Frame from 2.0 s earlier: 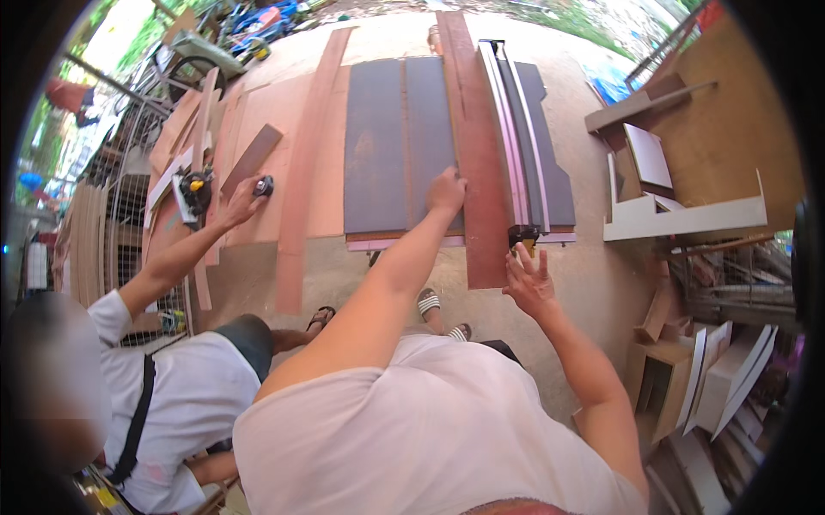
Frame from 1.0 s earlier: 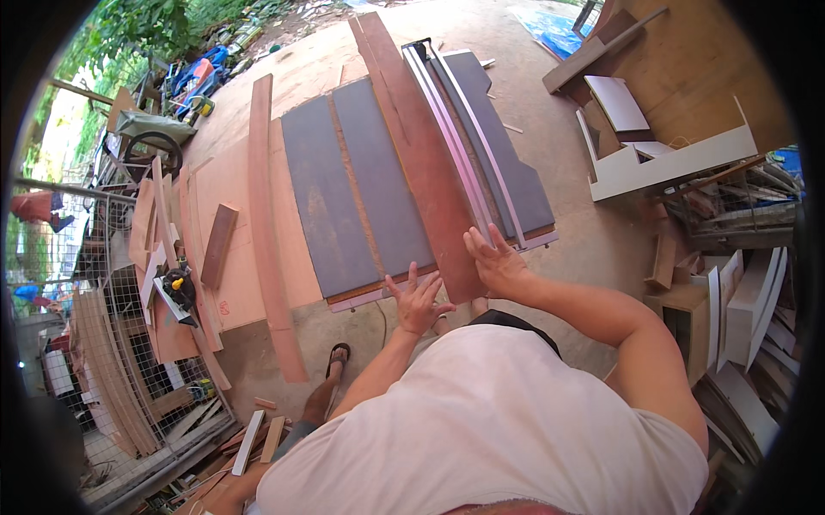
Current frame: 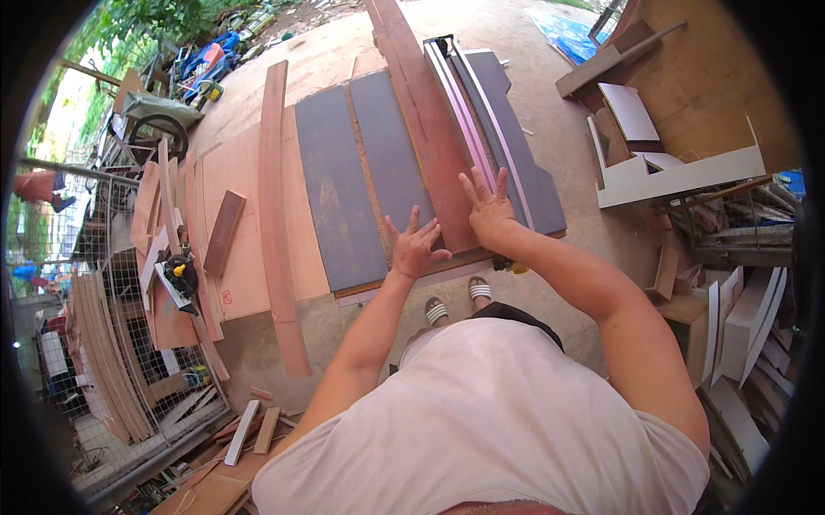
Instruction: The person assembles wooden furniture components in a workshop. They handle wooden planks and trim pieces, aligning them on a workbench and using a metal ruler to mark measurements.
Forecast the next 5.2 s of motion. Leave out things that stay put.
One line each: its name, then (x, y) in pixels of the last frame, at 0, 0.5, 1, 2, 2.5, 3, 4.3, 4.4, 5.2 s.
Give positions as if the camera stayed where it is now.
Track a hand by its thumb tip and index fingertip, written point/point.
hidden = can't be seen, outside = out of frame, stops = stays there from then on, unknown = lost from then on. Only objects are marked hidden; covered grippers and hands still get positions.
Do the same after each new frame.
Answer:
dark reddish-brown wooden plank: (427, 109) (424, 96) (418, 87) (415, 70) (421, 74) (420, 70) (394, 68) stops
left hand: (451, 255)/(438, 227) (445, 235)/(433, 205) (437, 205)/(425, 182) (452, 167)/(448, 170) (483, 163)/(465, 170) (476, 157)/(453, 179) (454, 160)/(462, 203) (453, 160)/(460, 203) (444, 142)/(454, 192)
right hand: (490, 225)/(484, 211) (489, 215)/(478, 191) (481, 195)/(468, 159) (446, 157)/(439, 142) (446, 140)/(434, 123) (542, 93)/(539, 96) (388, 31)/(386, 40) stops

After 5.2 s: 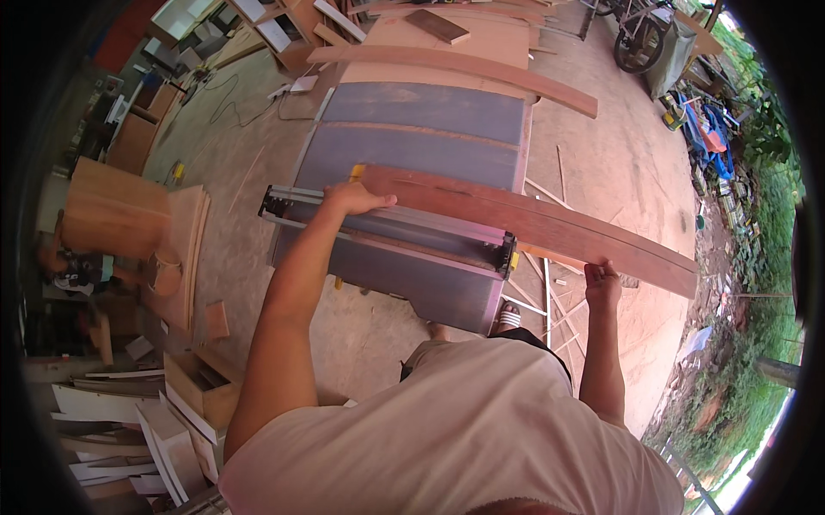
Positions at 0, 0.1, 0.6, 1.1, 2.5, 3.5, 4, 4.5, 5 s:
dark reddish-brown wooden plank: (539, 221) (540, 222) (549, 223) (568, 230) (703, 292) (223, 264) (204, 225) (212, 212) (220, 184)
left hand: (395, 203)/(361, 200) (398, 203)/(363, 200) (409, 208)/(372, 203) (439, 220)/(400, 211) (629, 292)/(639, 245) (252, 386)/(261, 393) (191, 308)/(198, 321) (190, 244)/(189, 261) (185, 209)/(181, 225)
right hand: (608, 259)/(602, 257) (609, 259)/(604, 259) (616, 263)/(610, 260) (641, 273)/(635, 268) (720, 305)/(720, 303) (270, 305)/(267, 289) (225, 280)/(229, 274) (240, 212)/(256, 205) (326, 177)/(352, 173)

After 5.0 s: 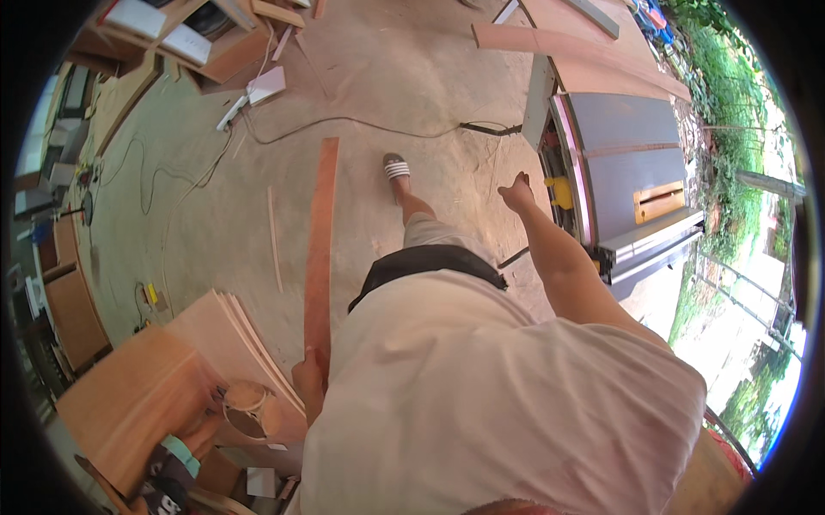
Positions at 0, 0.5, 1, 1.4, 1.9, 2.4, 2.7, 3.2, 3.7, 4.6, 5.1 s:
dark reddish-brown wooden plank: (318, 277) (276, 216) (276, 140) (300, 77) (291, 119) (416, 30) (484, 61) (509, 78) (447, 81) (92, 95) (42, 205)
light reddish wooden plank: (596, 53) (596, 53) (589, 74) (559, 74) (518, 93) (497, 88) (502, 92) (509, 96) (465, 103) (141, 53) (39, 216)
left hand: (310, 349)/(314, 368) (238, 293)/(237, 319) (222, 236)/(213, 260) (211, 180)/(200, 202) (213, 222)/(203, 241) (271, 127)/(256, 138) (350, 78)/(322, 86) (379, 89)/(353, 91) (367, 104)/(355, 95) (135, 191)/(114, 198) (90, 257)/(92, 267)
right hand: (501, 189)/(525, 173) (524, 160)/(542, 156) (521, 60)/(515, 64) (444, 84)/(440, 84) (537, 92)/(519, 80) (499, 84)/(477, 75) (507, 89)/(473, 74) (512, 95)/(479, 83) (476, 87)/(459, 81) (93, 103)/(92, 105) (55, 238)/(56, 234)

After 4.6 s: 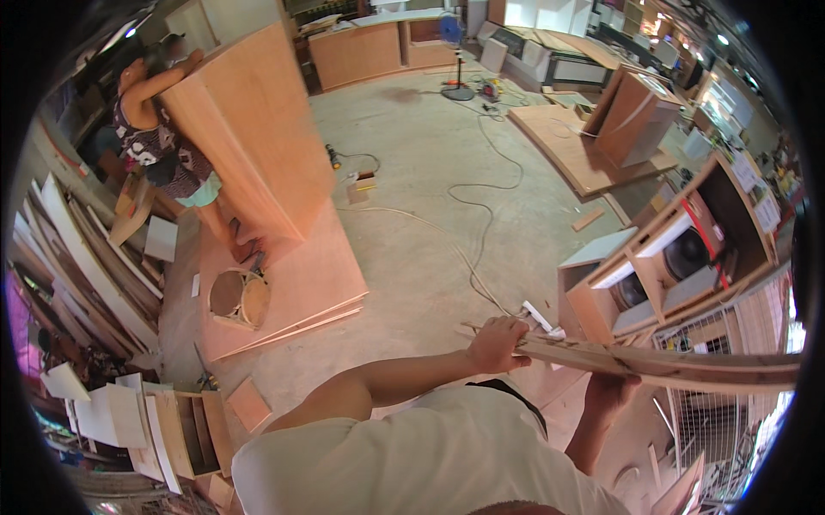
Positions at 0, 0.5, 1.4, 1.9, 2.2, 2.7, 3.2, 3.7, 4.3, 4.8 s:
dark reddish-brown wooden plank: (644, 364) (533, 123) (448, 137) (479, 95) (500, 74) (534, 69) (558, 55) (574, 49) (588, 54) (596, 60)
light reddish wooden plank: (644, 377) (521, 120) hidden hidden hidden (533, 63) (557, 51) hidden hidden hidden
left hand: (525, 363)/(528, 331) (457, 213)/(442, 206) (427, 148)/(416, 150) (460, 100)/(451, 102) (483, 81)/(475, 83) (511, 70)/(503, 71) (537, 53)/(534, 55) (560, 49)/(556, 51) (583, 53)/(578, 55) (592, 58)/(588, 59)
right hand: (637, 388)/(635, 351) (502, 166)/(498, 150) (550, 248)/(546, 257) (549, 192)/(550, 199) (568, 118)/(572, 124) (582, 114)/(583, 118) (584, 105)/(584, 108) (607, 98)/(606, 101) (599, 104)/(599, 106) (609, 95)/(609, 99)

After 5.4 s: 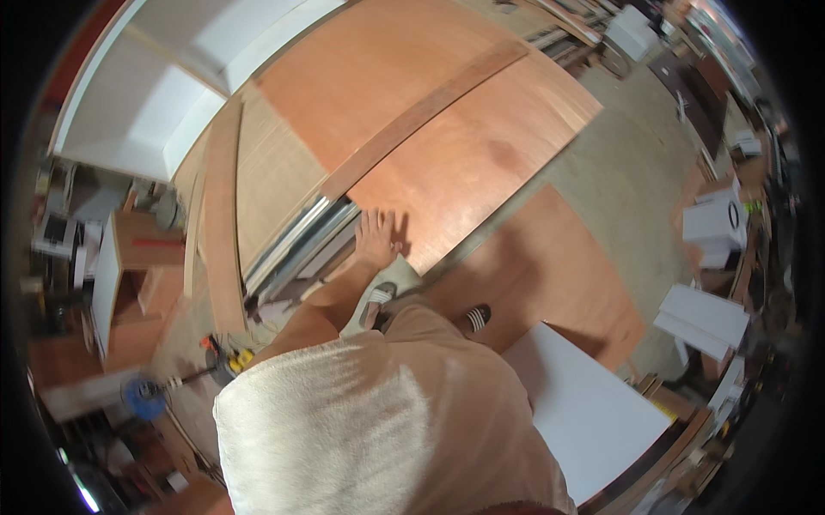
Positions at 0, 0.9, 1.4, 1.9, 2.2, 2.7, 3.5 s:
dark reddish-brown wooden plank: (425, 111) (425, 111) (429, 111) (432, 91) (462, 111) (505, 165) (508, 167)
left hand: (396, 244)/(387, 212) (434, 241)/(436, 256) (539, 373)/(542, 377) (583, 323)/(582, 330) (571, 291)/(569, 301) (552, 271)/(552, 285) (564, 272)/(561, 279)
right hand: (525, 389)/(525, 389) (550, 195)/(539, 167) (467, 107)/(436, 89) (469, 76)/(448, 65) (501, 84)/(488, 77) (535, 147)/(518, 133) (542, 149)/(520, 132)

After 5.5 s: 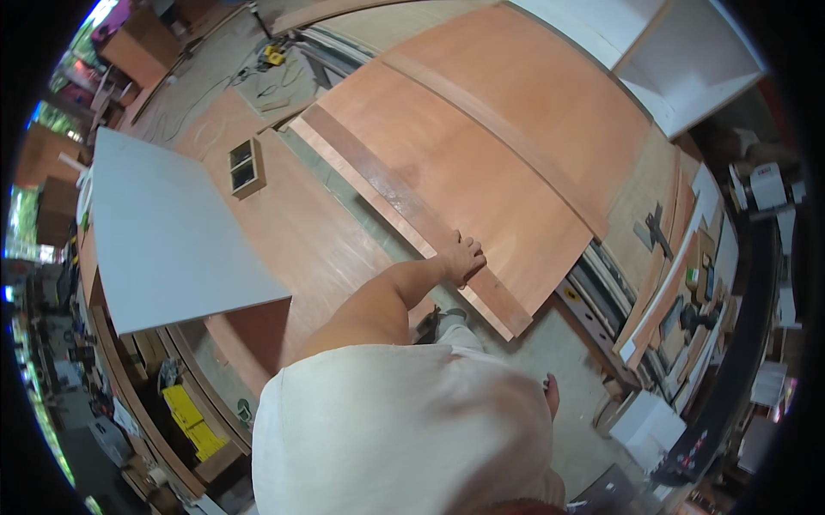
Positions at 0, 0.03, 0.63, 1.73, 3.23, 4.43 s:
dark reddish-brown wooden plank: (415, 212) (413, 211) (435, 233) (421, 216) stops
right hand: (534, 388)/(551, 375) (536, 380)/(553, 366) (518, 332)/(519, 300) (525, 321)/(524, 296) (525, 315)/(529, 305) (524, 315)/(523, 307)

